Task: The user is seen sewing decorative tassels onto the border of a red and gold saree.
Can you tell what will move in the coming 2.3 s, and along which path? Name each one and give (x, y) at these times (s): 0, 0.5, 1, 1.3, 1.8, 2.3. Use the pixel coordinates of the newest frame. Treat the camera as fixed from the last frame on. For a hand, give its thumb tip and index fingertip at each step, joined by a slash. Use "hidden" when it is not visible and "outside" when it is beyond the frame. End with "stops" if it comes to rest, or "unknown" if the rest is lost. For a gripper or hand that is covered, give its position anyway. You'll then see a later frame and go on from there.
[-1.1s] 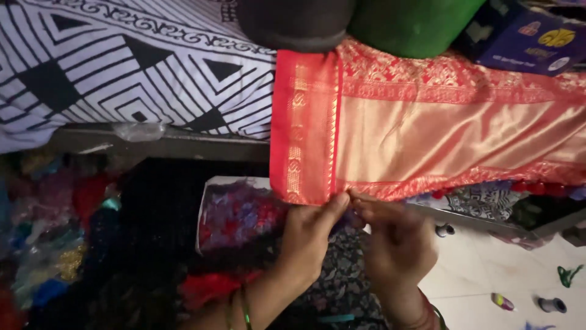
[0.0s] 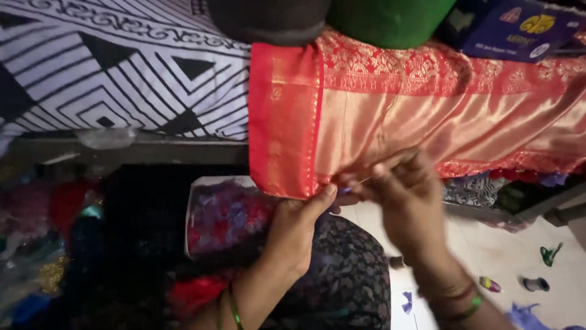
red and gold saree: (394, 124) (387, 119) (408, 136) (388, 118) (399, 122) (399, 120)
purple thread bundle: (344, 192) (412, 112) (357, 266) (319, 222) hidden hidden
left hand: (330, 187)/(341, 178) (318, 178)/(326, 171) (339, 209)/(345, 199) (322, 201)/(334, 204) (327, 195)/(331, 193) (322, 195)/(322, 188)

